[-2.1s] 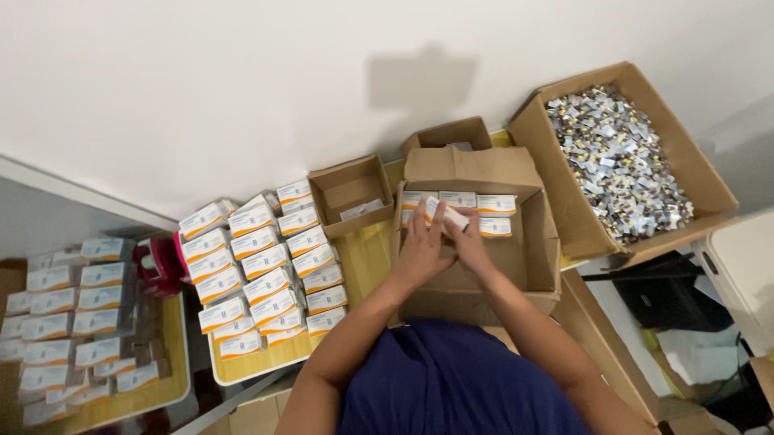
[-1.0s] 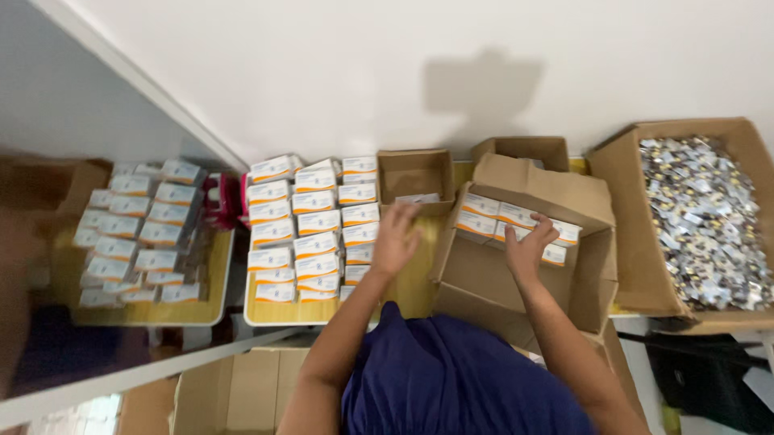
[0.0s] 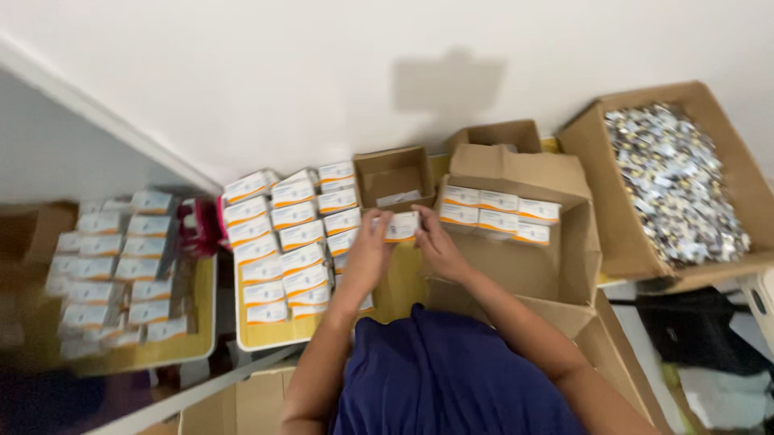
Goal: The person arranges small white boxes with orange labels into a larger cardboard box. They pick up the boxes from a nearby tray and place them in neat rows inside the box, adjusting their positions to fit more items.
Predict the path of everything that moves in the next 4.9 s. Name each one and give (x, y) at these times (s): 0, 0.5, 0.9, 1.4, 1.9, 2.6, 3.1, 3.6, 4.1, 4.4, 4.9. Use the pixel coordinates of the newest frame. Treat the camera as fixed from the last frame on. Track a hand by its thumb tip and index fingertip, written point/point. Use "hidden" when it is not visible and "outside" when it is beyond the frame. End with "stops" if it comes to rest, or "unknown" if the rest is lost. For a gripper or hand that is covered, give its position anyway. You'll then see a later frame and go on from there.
small white and orange box: (398, 226) (551, 233) (534, 228) stops
small white and orange box: (305, 280) (305, 280) (305, 280) (305, 280) (305, 282) (473, 245) (454, 238) hidden hidden hidden hidden
small white and orange box: (302, 257) (302, 257) (302, 257) (302, 257) (302, 257) (306, 256) (319, 256) (464, 240) (455, 235) stops
small white and orange box: (345, 242) (345, 242) (345, 242) (345, 242) (345, 242) (345, 242) (345, 242) (345, 242) (345, 242) (351, 239) (363, 245)
left hand: (386, 246)/(385, 215) (497, 259)/(497, 218) (483, 260)/(481, 224) (416, 235)/(404, 209) (328, 275)/(271, 261) (337, 257)/(287, 237) (348, 261)/(295, 248) (472, 266)/(451, 210) (425, 249)/(396, 218) (366, 258)/(343, 233) (361, 263)/(348, 241)
right hand: (420, 232)/(420, 210) (549, 234)/(570, 226) (537, 236)/(560, 220) (541, 227)/(569, 213) (401, 245)/(400, 223) (485, 244)/(490, 236) (462, 250)/(460, 249) (469, 242)/(472, 233) (468, 246)/(479, 242) (477, 243)/(491, 240) (450, 239)/(455, 229)

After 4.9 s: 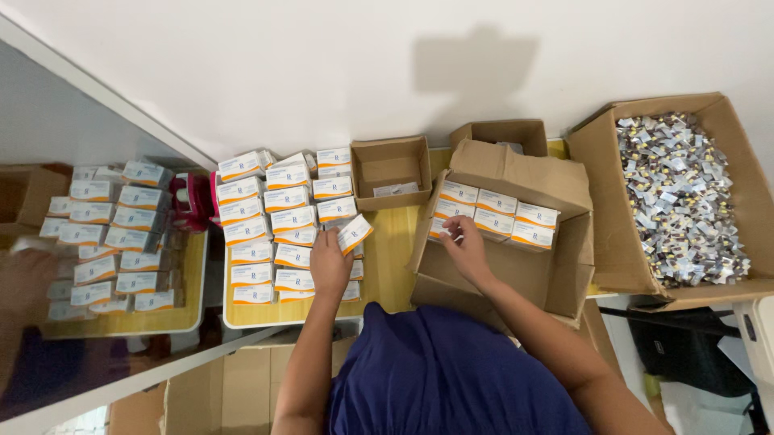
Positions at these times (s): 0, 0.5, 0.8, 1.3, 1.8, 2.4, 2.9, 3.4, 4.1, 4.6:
small white and orange box: (353, 233) (485, 233) (487, 252) (484, 246) stops
small white and orange box: (293, 219) (293, 219) (293, 219) (293, 219) (294, 220) (473, 223) (529, 261) (516, 253) (522, 255) (522, 255)
left hand: (349, 251)/(338, 228) (443, 240)/(438, 206) (441, 237)/(437, 210) (392, 230)/(381, 208) (324, 229)/(304, 224) (475, 254)/(475, 220) (461, 254)/(460, 224) (460, 252)/(460, 223) (317, 206)/(277, 191) (308, 205)/(267, 180)
right hand: (442, 235)/(448, 225) (502, 238)/(501, 233) (502, 255)/(501, 258) (499, 251)/(505, 253) (457, 245)/(459, 242) (481, 244)/(484, 228) (543, 261)/(547, 260) (522, 254)/(527, 254) (466, 232)/(483, 206) (430, 242)/(431, 222)

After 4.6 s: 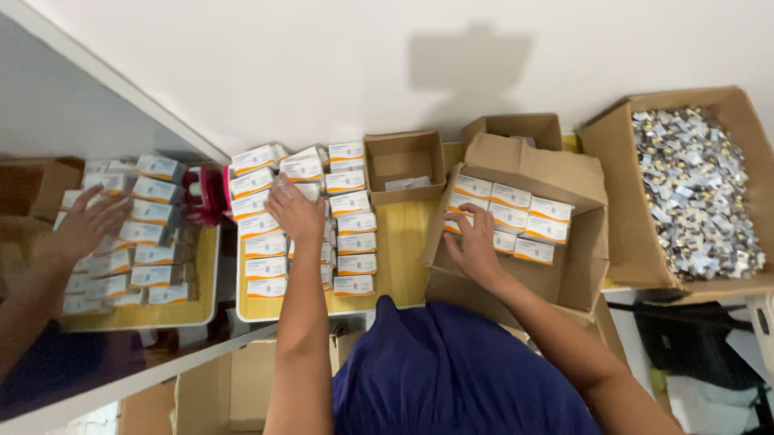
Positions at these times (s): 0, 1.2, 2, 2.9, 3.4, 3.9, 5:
small white and orange box: (300, 192) (500, 245) (501, 235) stops
small white and orange box: (301, 168) (301, 168) (301, 168) (461, 193) (547, 249) (539, 248) (531, 250)
left hand: (322, 200)/(282, 176) (438, 206)/(417, 173) (387, 201)/(364, 179) (445, 208)/(454, 184) (495, 264)/(503, 249) (498, 282)/(498, 271) (503, 286)/(505, 273)
right hand: (447, 237)/(448, 217) (500, 253)/(507, 249) (479, 262)/(476, 248) (490, 240)/(492, 224) (559, 260)/(572, 259) (540, 256)/(559, 240) (544, 253)/(560, 248)

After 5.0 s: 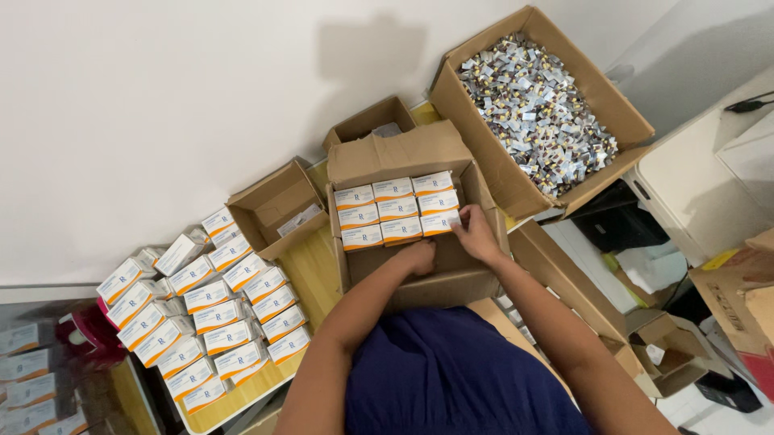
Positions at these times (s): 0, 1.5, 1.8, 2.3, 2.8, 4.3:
small white and orange box: (157, 342) (157, 342) (156, 340) (303, 239) (408, 261) (366, 257)
small white and orange box: (141, 325) (141, 325) (141, 325) (141, 325) (147, 326) (383, 262)
left hand: (435, 264)/(432, 251) (224, 292)/(187, 294) (188, 319)/(116, 352) (231, 299)/(165, 303) (169, 310)/(121, 327) (348, 255)/(310, 234)
right hand: (452, 220)/(463, 208) (337, 240)/(328, 212) (283, 295)/(262, 278) (316, 241)/(318, 227) (415, 259)/(423, 246) (389, 259)/(390, 251)

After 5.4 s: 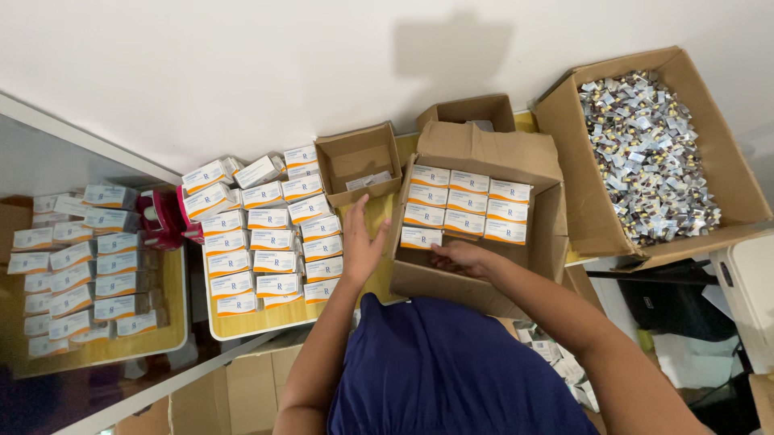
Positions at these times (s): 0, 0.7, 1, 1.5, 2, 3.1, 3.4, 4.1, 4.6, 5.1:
small white and orange box: (277, 285) (277, 285) (277, 285) (277, 285) (282, 283) (400, 221) (474, 254) (453, 250) hidden hidden
small white and orange box: (275, 261) (275, 261) (275, 261) (275, 261) (275, 261) (297, 253) (353, 226) (397, 225) (460, 235) (459, 247)
left hand: (387, 221)/(364, 197) (375, 222)/(353, 200) (370, 222)/(350, 202) (306, 233)/(285, 221) (306, 280)/(258, 260) (323, 262)/(271, 233) (373, 237)/(329, 199) (417, 238)/(377, 197) (473, 255)/(453, 198) (452, 239)/(433, 197)
right hand: (431, 244)/(433, 260) (411, 254)/(409, 248) (412, 253)/(413, 248) (384, 245)/(388, 239) (327, 283)/(322, 271) (419, 243)/(416, 221) (493, 271)/(488, 250) (475, 271)/(468, 262) (467, 246)/(463, 235) (479, 256)/(485, 251)

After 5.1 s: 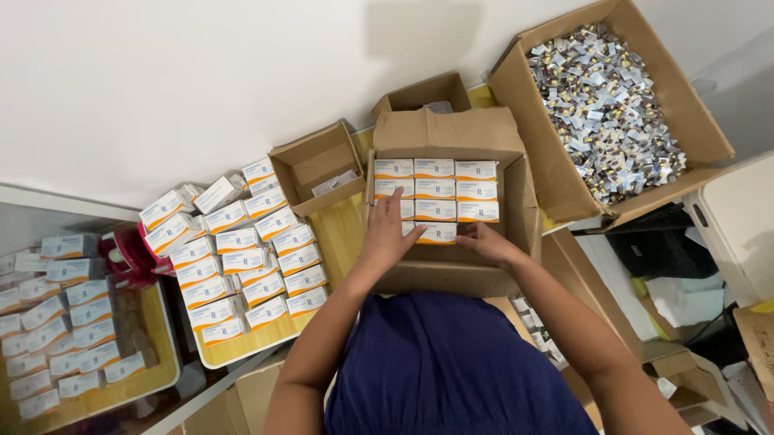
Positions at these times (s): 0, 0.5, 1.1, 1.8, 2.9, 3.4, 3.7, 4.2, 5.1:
small white and orange box: (243, 260) (243, 260) (243, 259) (357, 213) (473, 233) (470, 235) (470, 235) hidden hidden
small white and orange box: (277, 225) (277, 225) (277, 225) (277, 225) (277, 225) (276, 222) (279, 222) (400, 214) (472, 232)
left hand: (423, 227)/(397, 188) (393, 224)/(366, 192) (277, 264)/(230, 257) (374, 233)/(336, 206) (409, 215)/(390, 183) (290, 238)/(263, 219) (273, 236)/(260, 217) (393, 232)/(387, 200) (409, 228)/(402, 202)
right hand: (458, 237)/(464, 231) (461, 237)/(463, 231) (347, 259)/(343, 250) (378, 223)/(385, 208) (481, 238)/(491, 240) (484, 212)/(488, 200) (465, 209)/(472, 199) (424, 233)/(415, 202) (481, 250)/(482, 222)

